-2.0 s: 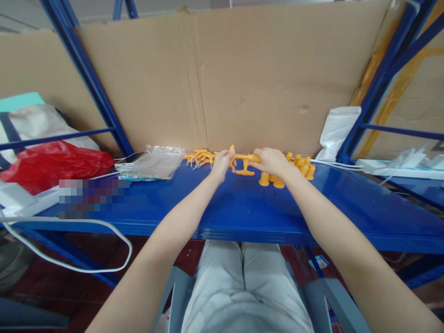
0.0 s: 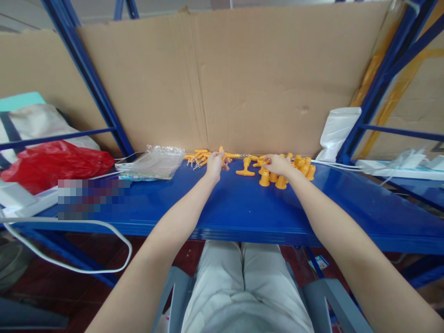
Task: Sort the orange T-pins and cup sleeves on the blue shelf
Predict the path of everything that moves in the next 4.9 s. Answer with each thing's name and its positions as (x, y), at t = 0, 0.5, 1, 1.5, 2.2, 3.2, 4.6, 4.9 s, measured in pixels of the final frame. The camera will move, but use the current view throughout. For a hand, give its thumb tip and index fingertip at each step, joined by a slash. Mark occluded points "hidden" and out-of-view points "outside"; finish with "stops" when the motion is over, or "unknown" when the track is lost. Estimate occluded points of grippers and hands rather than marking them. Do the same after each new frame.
orange T-handle corkscrew pin: (227, 155) (228, 155) (228, 155) (229, 155) (229, 156) (231, 157) (250, 155) (237, 150)
left hand: (224, 149)/(224, 154) (225, 149)/(224, 154) (224, 150)/(224, 154) (225, 150)/(225, 155) (225, 150)/(226, 155) (229, 149)/(228, 155) (249, 168)/(246, 169) (237, 162)/(236, 164)
right hand: (265, 165)/(262, 161) (265, 163)/(261, 162) (266, 160)/(265, 163) (262, 156)/(262, 162) (258, 162)/(258, 162) (237, 171)/(228, 167) (249, 165)/(240, 158) (251, 166)/(244, 162)

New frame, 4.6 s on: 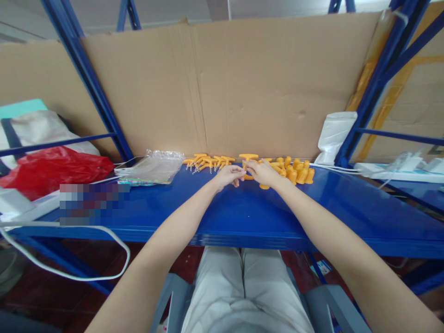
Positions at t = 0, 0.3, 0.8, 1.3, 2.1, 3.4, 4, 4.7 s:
orange T-handle corkscrew pin: (248, 159) (235, 154) (228, 156) (222, 156) (224, 161) hidden hidden hidden
orange T-handle corkscrew pin: (248, 178) (248, 178) (248, 178) (248, 178) (242, 176) (227, 155) (233, 158) (227, 157)
orange cup sleeve: (245, 166) (245, 166) (245, 166) (245, 166) (248, 166) (244, 154) (251, 158) (248, 157)
left hand: (248, 173)/(245, 173) (236, 166)/(235, 168) (227, 166)/(228, 168) (224, 165)/(227, 168) (238, 180)/(241, 172) (225, 156)/(228, 153) (234, 155)/(234, 152) (227, 151)/(226, 156)
right hand: (248, 169)/(239, 162) (250, 170)/(243, 166) (248, 178)/(249, 179) (251, 178)/(250, 179) (250, 175)/(247, 178) (251, 157)/(249, 154) (253, 148)/(254, 157) (248, 160)/(248, 152)

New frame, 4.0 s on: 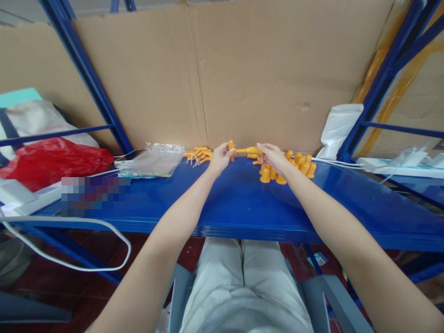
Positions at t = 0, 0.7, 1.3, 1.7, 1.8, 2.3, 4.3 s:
orange cup sleeve: (253, 152) (249, 151) (248, 151) (250, 149) (250, 149) (251, 154) (264, 146)
left hand: (235, 148)/(235, 146) (228, 144)/(227, 149) (226, 145)/(225, 147) (228, 144)/(225, 148) (228, 143)/(225, 148) (230, 144)/(228, 146) (219, 142)/(224, 145)
right hand: (254, 142)/(256, 150) (249, 153)/(249, 146) (250, 155)/(251, 148) (254, 154)/(250, 146) (253, 154)/(250, 145) (249, 148)/(253, 155) (262, 152)/(265, 145)

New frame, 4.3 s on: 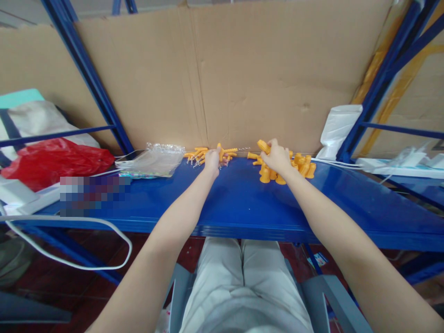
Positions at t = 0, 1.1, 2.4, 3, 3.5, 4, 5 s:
orange T-handle corkscrew pin: (225, 151) (226, 151) (233, 157) (236, 160) (243, 156) (251, 153) (210, 154)
orange cup sleeve: (264, 146) (261, 156) (258, 171) hidden hidden hidden (258, 171)
left hand: (219, 143)/(224, 146) (219, 146)/(224, 148) (229, 155)/(232, 153) (235, 155)/(236, 156) (237, 156)/(238, 157) (252, 172)/(248, 173) (220, 157)/(225, 160)
right hand: (262, 152)/(265, 146) (257, 158)/(253, 152) (256, 162)/(256, 166) (244, 167)/(234, 160) (245, 168)/(234, 160) (250, 164)/(243, 155) (259, 158)/(256, 153)

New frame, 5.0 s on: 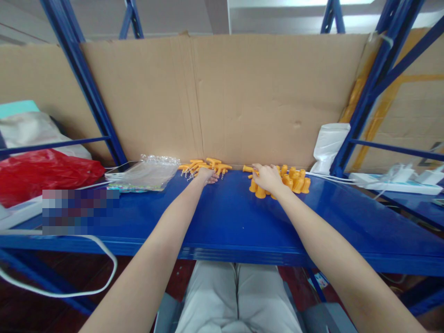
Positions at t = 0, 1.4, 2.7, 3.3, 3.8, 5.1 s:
orange T-handle corkscrew pin: hidden hidden (236, 152) (222, 166) (227, 165) (230, 167)
left hand: (215, 170)/(220, 173) (253, 177)/(258, 173) (235, 153)/(237, 155) (222, 165)/(227, 165) (231, 165)/(228, 166) (231, 170)/(229, 169)
right hand: (254, 172)/(252, 167) (283, 166)/(276, 161) (272, 173)/(266, 173) (267, 165)/(264, 167) (247, 158)/(249, 164) (244, 173)/(243, 169)

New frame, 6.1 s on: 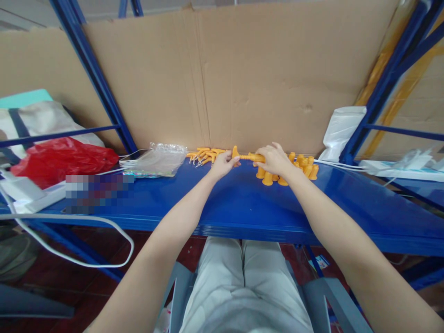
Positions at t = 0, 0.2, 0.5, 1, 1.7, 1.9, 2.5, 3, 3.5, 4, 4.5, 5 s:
orange cup sleeve: (259, 158) (260, 159) (262, 159) (261, 157) (260, 158) (260, 158) (260, 158) (259, 158) (258, 152) (256, 156) (257, 156) (264, 150)
left hand: (242, 156)/(238, 159) (245, 161)/(241, 162) (246, 161)/(244, 162) (244, 157)/(244, 155) (249, 153)/(240, 157) (249, 151)/(242, 155) (245, 154)/(240, 158) (239, 159)/(236, 161) (242, 153)/(236, 159) (237, 148)/(232, 158) (238, 150)/(233, 159) (234, 146)/(230, 156)
right hand: (254, 160)/(254, 158) (259, 162)/(260, 162) (261, 162)/(263, 162) (261, 159)/(261, 160) (260, 158)/(261, 159) (261, 159)/(261, 159) (261, 160)/(260, 157) (255, 161)/(255, 158) (259, 153)/(254, 151) (252, 158)/(250, 153) (255, 159)/(252, 157) (261, 151)/(258, 148)

